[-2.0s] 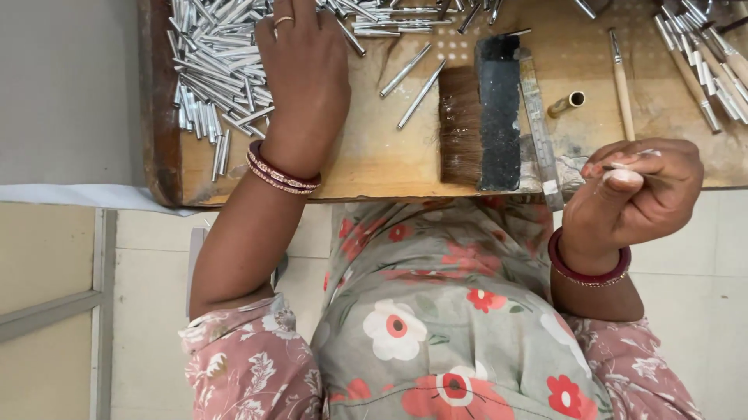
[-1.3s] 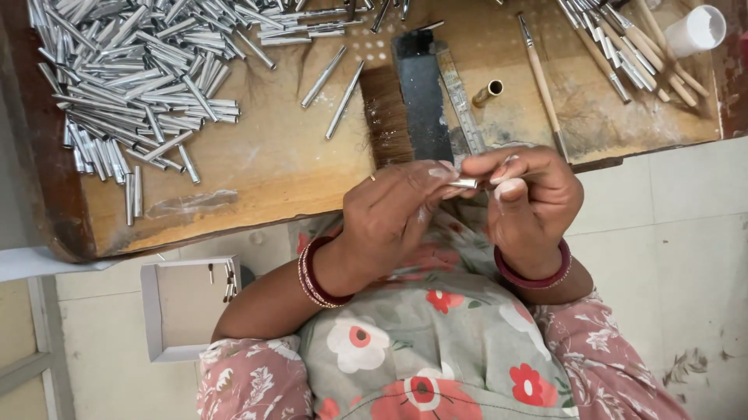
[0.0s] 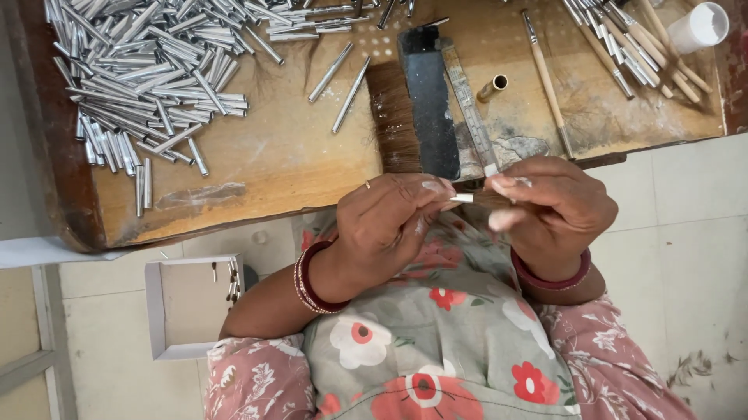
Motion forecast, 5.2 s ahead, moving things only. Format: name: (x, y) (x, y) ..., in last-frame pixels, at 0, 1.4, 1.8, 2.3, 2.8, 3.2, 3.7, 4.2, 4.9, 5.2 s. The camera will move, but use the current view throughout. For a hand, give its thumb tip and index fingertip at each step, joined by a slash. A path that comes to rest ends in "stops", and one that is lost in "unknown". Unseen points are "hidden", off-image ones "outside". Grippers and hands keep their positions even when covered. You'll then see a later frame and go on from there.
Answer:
wooden-handled tool with metal tip: (547, 84) (552, 83) (467, 180) (527, 112) (581, 68) stops
silver metal ferrule: (458, 197) (390, 155) (386, 150) (403, 162) (465, 213) (463, 217) (460, 205) (475, 206) (517, 199) (519, 196)
small tuft of brown bristles: (482, 199) hidden hidden (379, 157) (407, 167) (428, 175) (455, 185) (472, 190) (509, 188) (512, 184)
left hand: (429, 199)/(435, 188) (393, 162)/(390, 150) (383, 157)/(381, 145) (411, 172)/(403, 161) (449, 214)/(450, 197) (434, 201)/(437, 200) (453, 203)/(454, 196) (472, 218)/(480, 211) (467, 230)/(465, 214) (480, 235)/(472, 214)
right hand: (490, 225)/(504, 176) (563, 86)/(577, 100) (488, 187)/(505, 180) (530, 145)/(540, 141) (464, 225)/(473, 202) (467, 229)/(482, 216) (456, 215)/(465, 205) (479, 231)/(505, 214) (524, 210)/(524, 201) (530, 204)/(530, 198)

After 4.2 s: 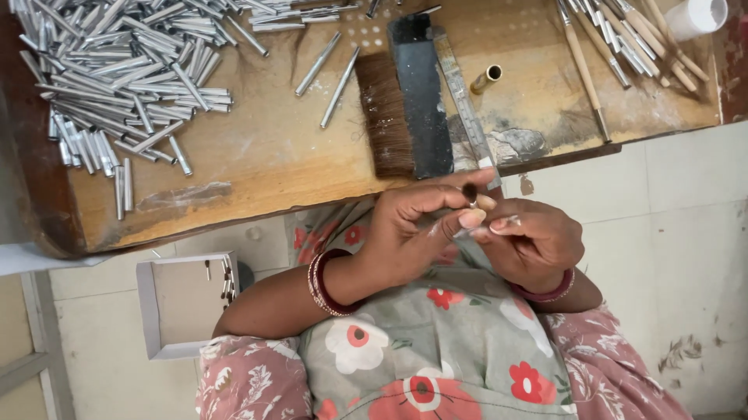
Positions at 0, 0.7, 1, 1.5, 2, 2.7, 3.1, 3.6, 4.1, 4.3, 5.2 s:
short brass tube: (486, 79) (486, 79) (486, 79) (486, 79) (486, 79) (486, 79) (486, 79) (486, 79) (501, 72) (504, 72) (513, 70)
silver metal ferrule: (473, 208) (515, 199) (518, 195) hidden hidden hidden hidden hidden hidden hidden hidden
small tuft of brown bristles: (470, 191) (508, 187) (510, 183) hidden hidden hidden hidden hidden hidden hidden hidden
small tuft of brown bristles: hidden hidden hidden hidden hidden (404, 148) (442, 172) (479, 169) (506, 70) hidden hidden
left hand: (470, 220)/(478, 212) (466, 230)/(463, 214) (478, 235)/(471, 215) (354, 171)/(341, 143) (317, 176)/(313, 111) (400, 160)/(393, 145) (418, 174)/(409, 160) (431, 173)/(430, 180) (490, 99)/outside (481, 84)/outside (391, 123)/(374, 136)
right hand: (477, 232)/(503, 215) (523, 209)/(522, 201) (528, 204)/(528, 198) (592, 8)/(604, 26) (412, 158)/(418, 148) (414, 142)/(426, 142) (455, 171)/(471, 162) (496, 155)/(505, 146) (514, 62)/(519, 74) (513, 58)/(523, 68) (487, 74)/(512, 68)

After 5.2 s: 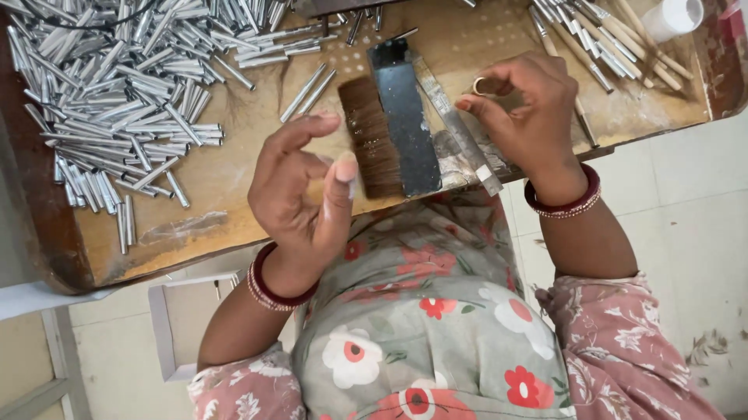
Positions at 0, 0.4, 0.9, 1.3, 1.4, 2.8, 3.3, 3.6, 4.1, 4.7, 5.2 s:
short brass tube: (482, 89) (477, 89) (477, 90) (466, 95) (468, 96) (439, 96) stops
small tuft of brown bristles: hidden hidden hidden hidden hidden (399, 192) (422, 206) (457, 189) (467, 177) (461, 196) (455, 208)
left hand: (356, 161)/(341, 176) (336, 153)/(322, 150) (338, 155)/(324, 154) (337, 154)/(324, 152) (338, 156)/(324, 155) (372, 194)/(378, 203) (406, 209)/(412, 211) (339, 149)/(340, 128) (209, 94)/(202, 75) (428, 203)/(424, 190) (409, 220)/(420, 203)
right hand: (457, 94)/(482, 85) (454, 98)/(482, 88) (452, 98)/(482, 91) (470, 81)/(483, 73) (474, 78)/(485, 78) (459, 210)/(466, 176) (421, 211)/(435, 190) (464, 191)/(479, 172) (474, 178)/(488, 160) (477, 193)/(476, 187) (445, 218)/(457, 201)

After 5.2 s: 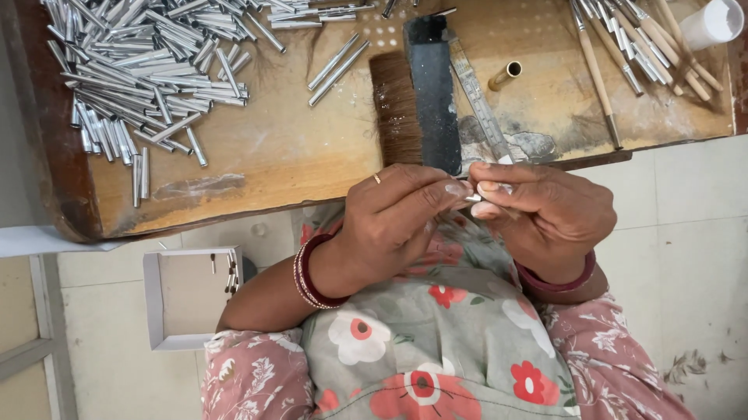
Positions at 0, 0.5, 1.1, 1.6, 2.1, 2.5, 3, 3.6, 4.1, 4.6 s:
wooden-handled tool with metal tip: (596, 72) (596, 72) (596, 72) (596, 72) (596, 72) (596, 72) (596, 72) (516, 147) (466, 193) (452, 183)
silver metal ferrule: (470, 197) (464, 200) (617, 181) (606, 135) (587, 161) (610, 158) (599, 172) (403, 171) (374, 141) (392, 156)
small tuft of brown bristles: (486, 197) (489, 199) hidden hidden hidden hidden hidden hidden hidden (367, 143)
left hand: (437, 204)/(457, 186) (451, 204)/(454, 193) (481, 242)/(555, 210) (583, 303)/(629, 289) (530, 323)/(582, 331) (546, 317)/(615, 323) (509, 316)/(580, 325) (404, 176)/(415, 163) (368, 148)/(381, 131) (391, 165)/(398, 163)
right hand: (475, 206)/(490, 189) (492, 266)/(498, 178) (636, 191)/(624, 168) (637, 153)/(609, 124) (611, 176)/(611, 142) (636, 177)/(615, 150) (627, 195)/(612, 168) (524, 116)/(546, 98) (488, 190)/(503, 182) (468, 186)/(484, 183)

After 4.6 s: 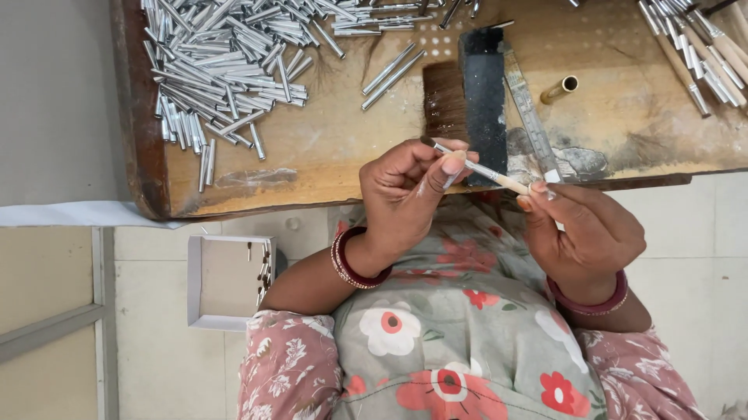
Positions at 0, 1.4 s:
wooden-handled tool with metal tip: (512, 184) (649, 97)
silver metal ferrule: (451, 155) (508, 226)
left hand: (450, 164)/(455, 162) (483, 201)/(492, 209)
right hand: (524, 190)/(541, 188) (509, 240)/(524, 225)

